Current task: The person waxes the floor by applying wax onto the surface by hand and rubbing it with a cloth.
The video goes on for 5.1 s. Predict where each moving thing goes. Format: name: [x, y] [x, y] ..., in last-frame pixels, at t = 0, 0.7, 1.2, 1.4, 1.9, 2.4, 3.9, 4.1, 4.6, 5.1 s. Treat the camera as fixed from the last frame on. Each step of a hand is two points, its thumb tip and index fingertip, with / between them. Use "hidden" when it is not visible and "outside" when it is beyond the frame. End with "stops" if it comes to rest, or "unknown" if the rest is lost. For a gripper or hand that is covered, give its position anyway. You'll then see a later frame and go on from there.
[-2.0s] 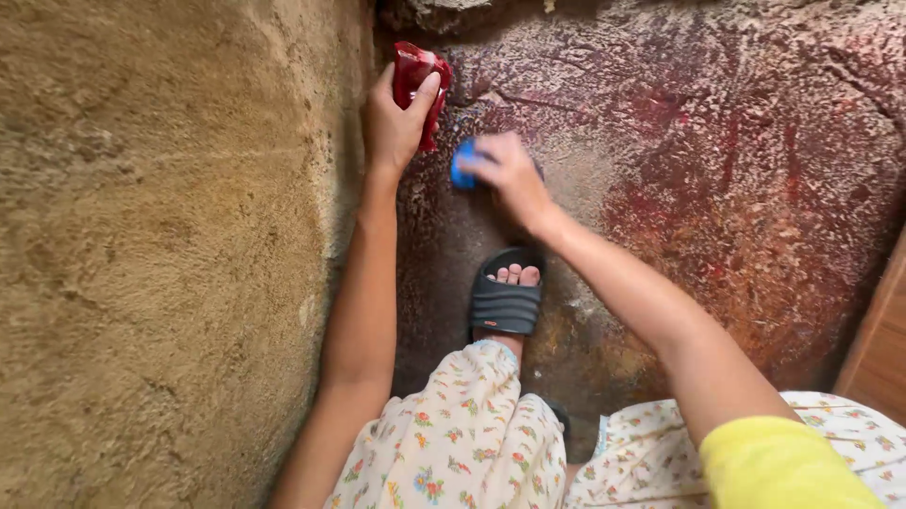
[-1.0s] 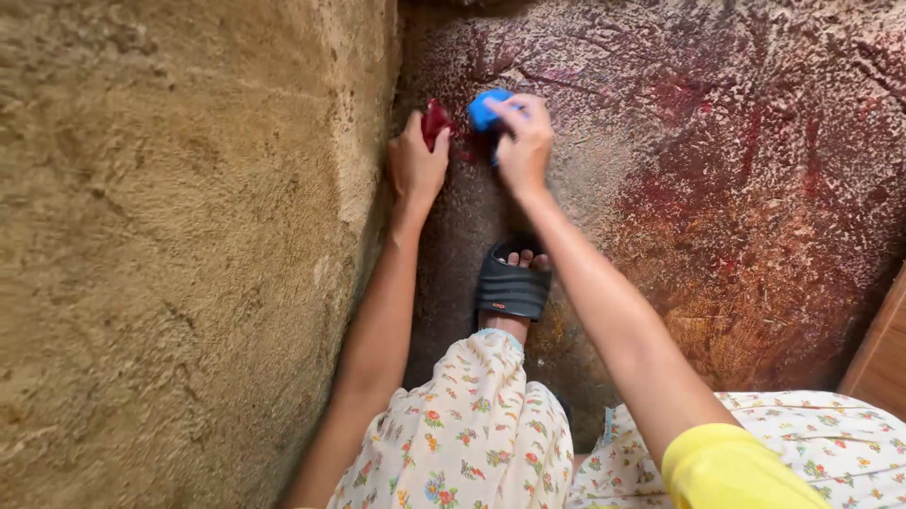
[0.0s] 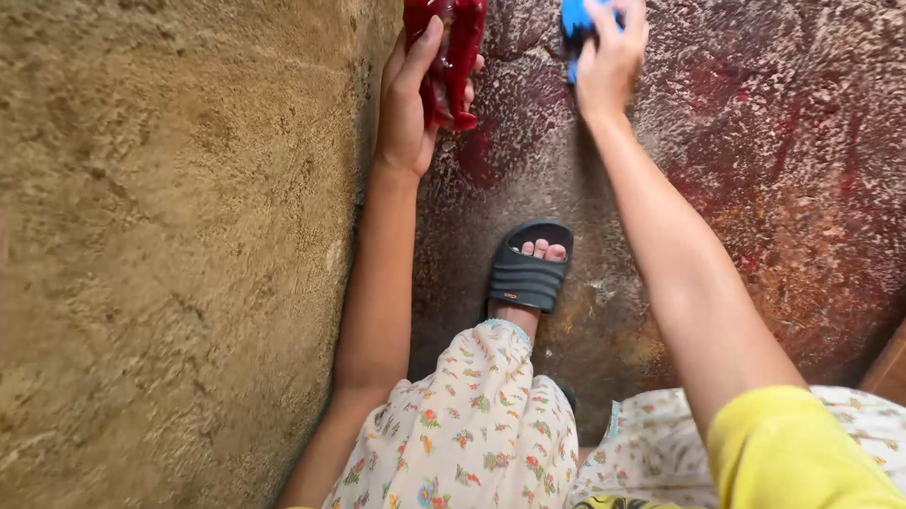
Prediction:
red wax packet: [447, 49] [478, 58] [557, 109] [579, 111] [641, 142] [633, 155] [554, 55] [527, 66] [586, 76] [592, 87]
blue cloth: [583, 23] [672, 73] [672, 139] [653, 109] [723, 176] [716, 164] [536, 149] [726, 117] [644, 186] [626, 192]
left hand: [431, 33]/[455, 15] [475, 31]/[491, 22] [570, 105]/[561, 92] [595, 108]/[582, 96] [640, 156]/[633, 141] [621, 160]/[625, 149] [568, 56]/[554, 46] [544, 66]/[531, 59] [599, 81]/[585, 71] [604, 92]/[590, 80]
right hand: [593, 36]/[587, 5] [670, 100]/[663, 69] [677, 154]/[670, 136] [666, 125]/[668, 114] [724, 197]/[724, 166] [717, 185]/[729, 153] [546, 167]/[531, 148] [729, 128]/[718, 121] [656, 205]/[640, 185] [638, 194]/[624, 182]

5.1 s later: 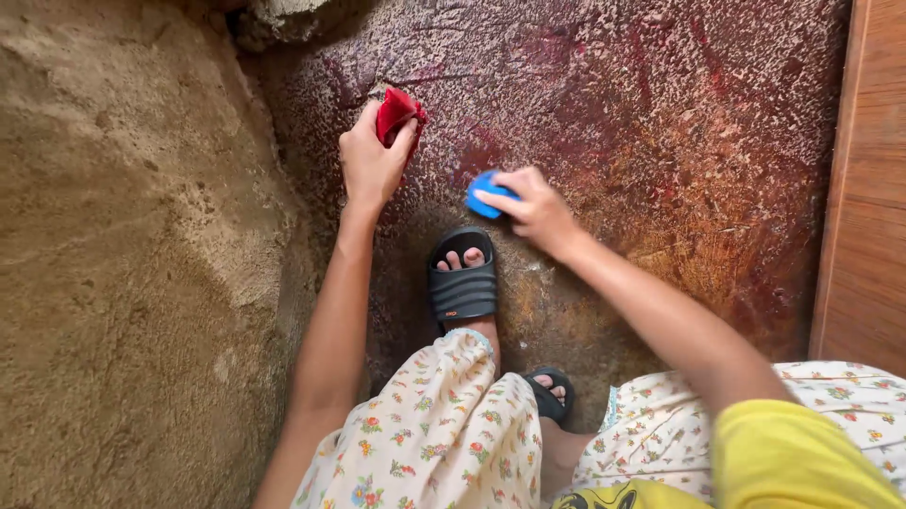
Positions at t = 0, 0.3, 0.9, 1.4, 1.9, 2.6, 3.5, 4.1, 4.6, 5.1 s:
red wax packet: [399, 119] [398, 115] [415, 131] [453, 127] [429, 119] [474, 169] [374, 111] [474, 147] [456, 96] [405, 63]
blue cloth: [488, 195] [514, 59] [500, 64] [497, 66] [496, 70] [496, 72] [497, 76] [504, 78] [612, 87] [618, 87]
left hand: [412, 119]/[396, 112] [413, 117]/[396, 111] [427, 136]/[413, 134] [447, 140]/[444, 129] [426, 132]/[422, 124] [462, 174]/[454, 166] [368, 129]/[365, 122] [466, 157]/[462, 148] [449, 111]/[449, 99] [398, 81]/[392, 71]
right hand: [503, 190]/[480, 189] [535, 73]/[507, 63] [516, 82]/[489, 61] [512, 85]/[488, 60] [513, 91]/[488, 61] [513, 93]/[488, 64] [517, 96]/[490, 67] [523, 95]/[498, 68] [625, 109]/[609, 72] [630, 111]/[617, 73]

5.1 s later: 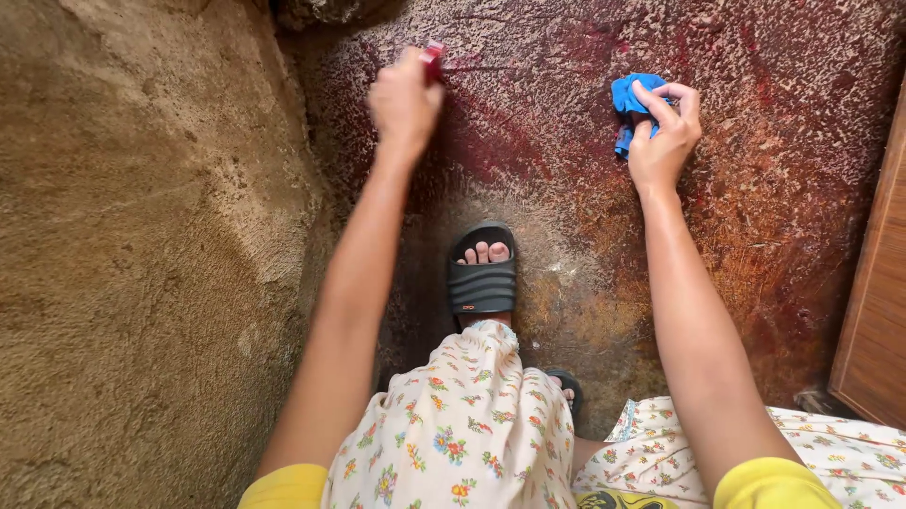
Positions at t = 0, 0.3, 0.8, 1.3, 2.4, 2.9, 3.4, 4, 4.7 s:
red wax packet: [430, 64] [497, 120] [415, 53] [593, 178] outside [597, 94] [490, 17] [498, 13] [474, 26]
blue cloth: [638, 99] [641, 98] [639, 99] [641, 101] [706, 114] stops
left hand: [422, 81]/[417, 71] [489, 126]/[487, 123] [414, 73]/[409, 64] [577, 177]/[575, 181] [482, 8]/outside [572, 97]/[578, 95] outside/[489, 4] outside/[498, 6] [445, 32]/[453, 31]
right hand: [649, 123]/[638, 85] [652, 124]/[638, 85] [650, 126]/[638, 85] [651, 128]/[641, 86] [711, 140]/[710, 100] stops

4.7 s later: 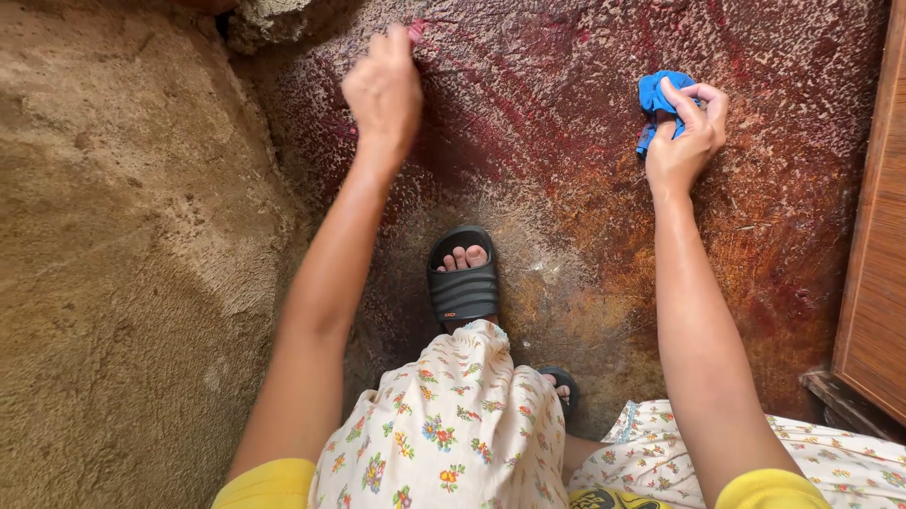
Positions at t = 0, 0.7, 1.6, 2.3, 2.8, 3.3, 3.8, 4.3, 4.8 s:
red wax packet: [416, 35] [425, 42] [238, 91] [216, 89] [210, 94] [216, 93] [289, 76] [301, 66] [200, 76]
blue cloth: [665, 96] [662, 98] [505, 42] outside [272, 66] outside [349, 126] [680, 70] [266, 210]
left hand: [388, 45]/[396, 43] [419, 44]/[406, 48] [235, 75]/[235, 73] [213, 74]/[214, 70] [210, 78]/[206, 68] [219, 76]/[220, 71] [293, 63]/[287, 55] [307, 52]/[300, 43] [201, 58]/[197, 51]
right hand: [672, 123]/[665, 85] [672, 123]/[665, 85] [511, 57]/[500, 39] outside [301, 81]/[259, 65] outside [375, 146]/[339, 129] [692, 62]/[687, 80] [280, 214]/[263, 202]

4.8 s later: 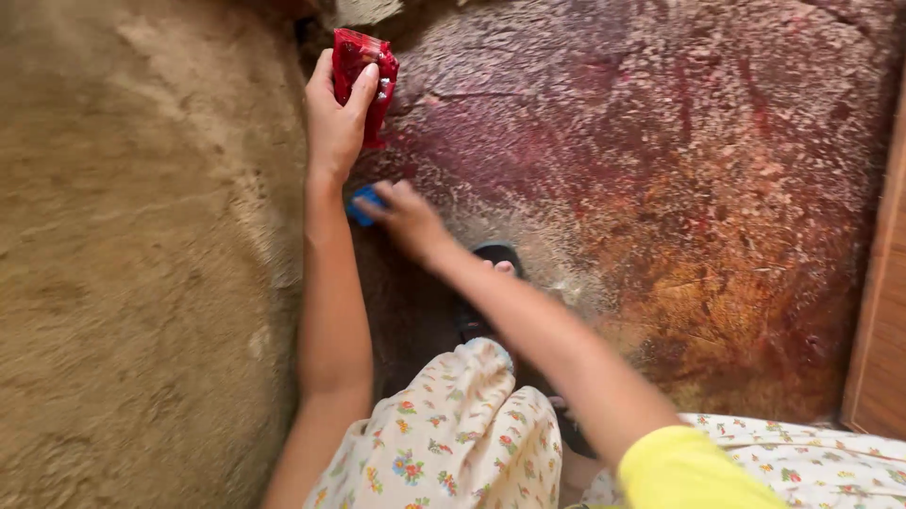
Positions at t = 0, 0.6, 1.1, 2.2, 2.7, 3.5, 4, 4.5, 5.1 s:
red wax packet: [365, 79] [297, 99] [309, 119] [341, 144] [444, 195] [370, 149] [439, 193] [401, 206] [363, 203]
blue cloth: [367, 205] [337, 181] [344, 228] [372, 128] [482, 100] stops
left hand: [372, 64]/[367, 58] [295, 86]/[284, 66] [305, 101]/[297, 86] [346, 135]/[334, 129] [442, 206]/[438, 202] [372, 161]/[366, 152] [428, 210]/[427, 200] [399, 212]/[395, 209] [367, 211]/[354, 201]
right hand: [377, 211]/[366, 198] [357, 186]/[326, 177] [376, 233]/[333, 228] [382, 155]/[350, 144] [503, 116]/[473, 90] stops

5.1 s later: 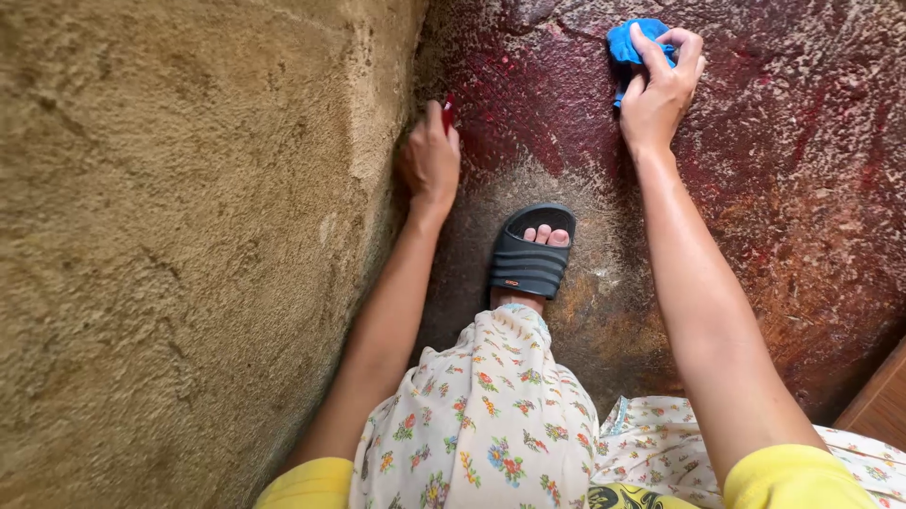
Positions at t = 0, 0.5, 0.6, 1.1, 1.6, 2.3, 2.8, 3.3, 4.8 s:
red wax packet: [447, 115] [464, 132] [446, 123] [443, 119] [450, 127] [425, 73] [433, 60] [433, 55] [707, 93]
blue cloth: [637, 45] [638, 40] [636, 44] [638, 42] [639, 43] [477, 89] [583, 31] outside [890, 138]
left hand: [448, 125]/[439, 109] [466, 140]/[456, 130] [447, 127]/[436, 110] [442, 128]/[435, 119] [451, 139]/[435, 115] [431, 52]/[427, 39] [439, 42]/[438, 25] [445, 36]/[444, 21] [693, 99]/[692, 89]
right hand: [647, 75]/[636, 29] [646, 73]/[634, 27] [645, 75]/[634, 28] [645, 75]/[634, 28] [645, 72]/[635, 27] [492, 119]/[473, 118] [450, 126]/[431, 110] outside [874, 164]/outside

